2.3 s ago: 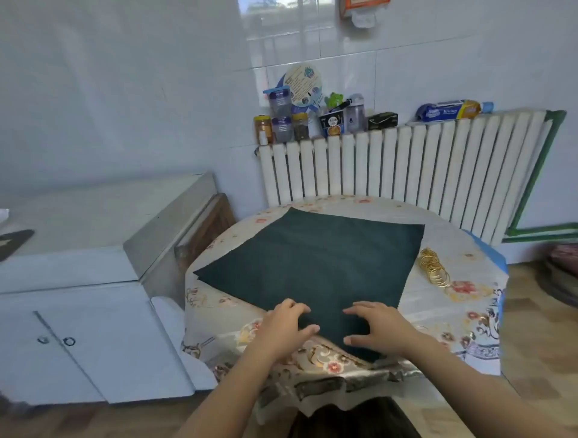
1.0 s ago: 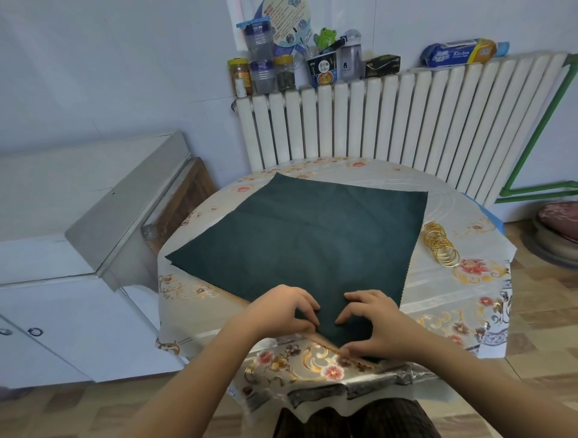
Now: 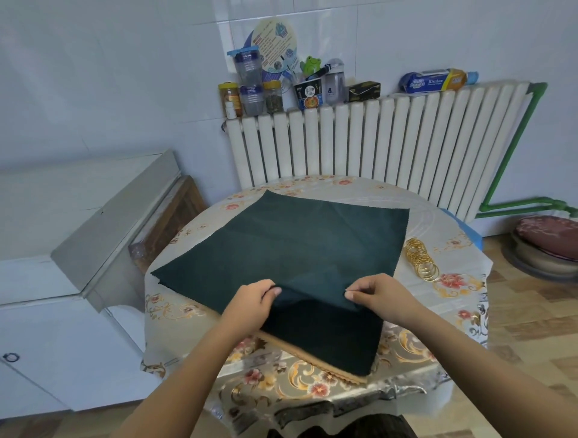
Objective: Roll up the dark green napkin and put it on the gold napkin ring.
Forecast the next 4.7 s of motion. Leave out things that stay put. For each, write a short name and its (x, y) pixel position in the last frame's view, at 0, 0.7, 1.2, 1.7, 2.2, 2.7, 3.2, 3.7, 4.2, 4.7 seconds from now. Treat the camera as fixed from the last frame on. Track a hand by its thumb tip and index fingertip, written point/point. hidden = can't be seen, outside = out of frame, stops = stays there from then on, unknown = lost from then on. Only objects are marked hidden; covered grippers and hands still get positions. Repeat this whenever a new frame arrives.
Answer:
dark green napkin: (298, 257) (280, 278) (279, 319) (279, 304) (278, 290) (275, 287) stops
left hand: (277, 285)/(267, 302) (242, 282)/(224, 303) (234, 288)/(217, 307) (249, 253)/(250, 254) (246, 229)/(248, 229) (252, 224)/(250, 221) (253, 223)/(253, 220) (262, 234)/(257, 232) (262, 232)/(259, 229) (257, 241)/(261, 241)
right hand: (344, 294)/(348, 304) (334, 285)/(356, 300) (319, 279)/(340, 290) (291, 244)/(291, 245) (275, 221)/(276, 224) (270, 219)/(270, 222) (271, 220)/(267, 218) (262, 229)/(269, 228) (262, 229)/(264, 226) (265, 236)/(269, 240)

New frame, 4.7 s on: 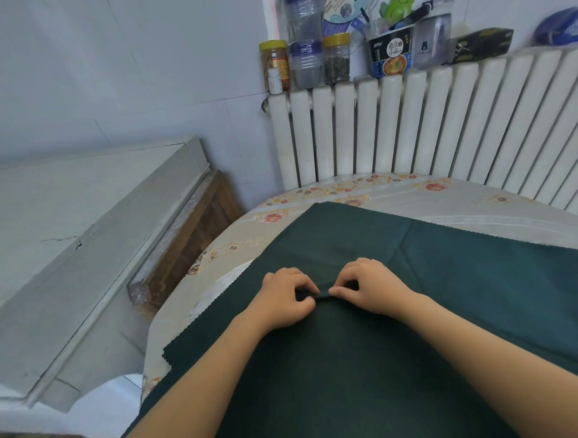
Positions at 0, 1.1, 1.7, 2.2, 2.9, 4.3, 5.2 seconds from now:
dark green napkin: (339, 375) (342, 385) (342, 386) (348, 395) (353, 401) outside outside
left hand: (313, 293)/(319, 292) (310, 316)/(319, 312) (321, 328)/(315, 308) (314, 337)/(315, 331) (323, 372)/(313, 343) outside outside
right hand: (327, 286)/(331, 289) (341, 312)/(346, 304) (349, 314)/(348, 281) (357, 324)/(360, 315) (369, 355)/(365, 320) outside outside

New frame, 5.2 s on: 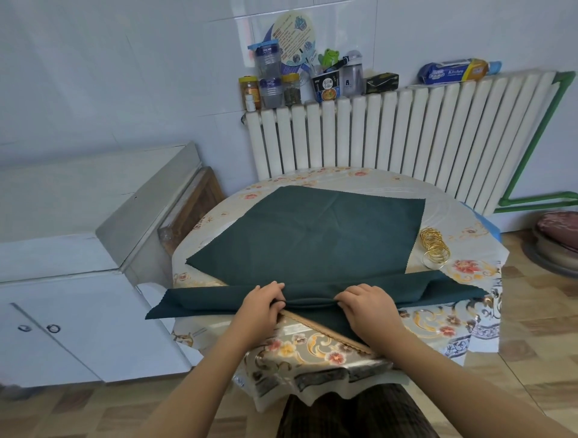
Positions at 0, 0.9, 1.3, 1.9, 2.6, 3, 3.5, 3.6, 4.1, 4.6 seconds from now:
dark green napkin: (312, 296) (303, 303) (293, 304) (297, 303) (307, 308) (308, 314) (313, 315) (313, 314) (316, 313) (318, 316)
left hand: (278, 300)/(280, 306) (284, 299)/(294, 280) (282, 306)/(278, 286) (292, 305)/(275, 291) (295, 308)/(307, 309) (297, 310)/(305, 291) (322, 326)/(306, 285) (307, 306)/(303, 280) (327, 347)/(305, 284) (314, 330)/(305, 283)
right hand: (339, 312)/(336, 307) (306, 303)/(309, 291) (297, 307)/(297, 288) (297, 308)/(298, 288) (302, 302)/(311, 309) (314, 312)/(315, 314) (312, 323)/(318, 316) (314, 323)/(319, 315) (325, 333)/(316, 313) (330, 338)/(319, 319)

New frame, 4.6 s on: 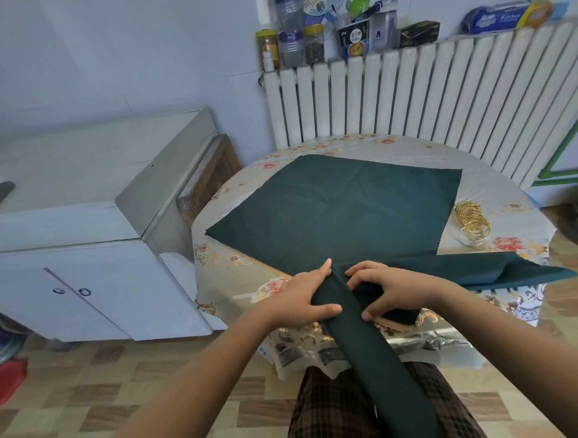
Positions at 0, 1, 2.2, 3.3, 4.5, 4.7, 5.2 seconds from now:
dark green napkin: (343, 291) (357, 287) (381, 296) (352, 292) (366, 284) (364, 280) (361, 277)
left hand: (339, 305)/(330, 257) (341, 285)/(345, 261) (348, 275)/(338, 285) (341, 273)/(338, 269) (363, 283)/(365, 246) (358, 278)/(363, 247) (351, 269)/(361, 257)
right hand: (356, 314)/(345, 294) (359, 274)/(362, 273) (378, 262)/(384, 266) (358, 305)/(354, 285) (373, 285)/(369, 280) (370, 285)/(370, 278) (372, 281)/(366, 276)

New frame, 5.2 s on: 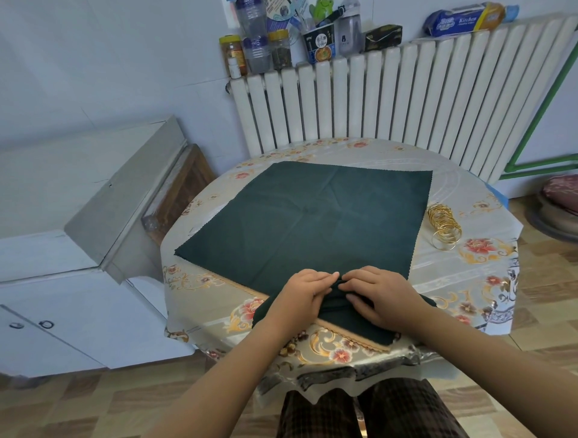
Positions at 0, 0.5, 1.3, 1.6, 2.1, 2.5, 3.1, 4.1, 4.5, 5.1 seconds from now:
dark green napkin: (337, 293) (336, 285) (376, 249) (382, 246) (378, 252) (355, 262) (342, 271) (324, 258) (332, 260) (333, 263)
gold leaf napkin ring: (446, 238) (446, 238) (446, 238) (446, 238) (447, 241) (415, 239) (385, 247) (415, 250) (403, 255) (398, 255)
left hand: (327, 284)/(337, 271) (332, 289)/(337, 267) (358, 255)/(362, 244) (362, 253)/(367, 243) (358, 258)/(362, 245) (335, 266)/(343, 252) (322, 277)/(330, 262) (300, 268)/(305, 251) (309, 268)/(316, 252) (308, 270)/(316, 254)
right hand: (348, 296)/(342, 290) (343, 286)/(342, 287) (441, 236)/(469, 221) (436, 234)/(460, 226) (457, 237)/(459, 236) (430, 234)/(429, 236) (376, 247)/(389, 229) (410, 262)/(405, 242) (397, 268)/(395, 248) (400, 272)/(391, 252)

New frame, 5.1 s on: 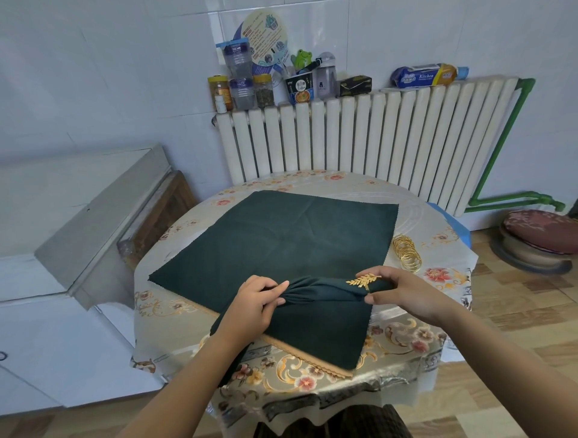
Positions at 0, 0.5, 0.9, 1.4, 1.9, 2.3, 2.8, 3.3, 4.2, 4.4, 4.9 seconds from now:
dark green napkin: (303, 290) (306, 292) (304, 295) (304, 301) (306, 302) (304, 297) (310, 307) (316, 313) (311, 314) (312, 314) (314, 319)
gold leaf napkin ring: (363, 283) (352, 288) (353, 298) (360, 305) (350, 300) (329, 293) (325, 296) (328, 304) (328, 310) (327, 311) (325, 314)
left hand: (279, 297)/(287, 281) (284, 296)/(291, 281) (283, 300)/(290, 284) (283, 303)/(291, 290) (286, 304)/(294, 291) (289, 303)/(294, 287) (298, 310)/(303, 294) (310, 316)/(308, 278) (318, 319)/(324, 300) (312, 322)/(324, 304) (335, 327)/(331, 297)
right hand: (364, 299)/(356, 280) (355, 303)/(355, 285) (351, 311)/(343, 292) (352, 318)/(343, 298) (337, 314)/(336, 296) (319, 303)/(321, 273) (319, 303)/(316, 276) (321, 313)/(321, 285) (322, 321)/(323, 297) (322, 323)/(321, 298) (326, 328)/(329, 308)

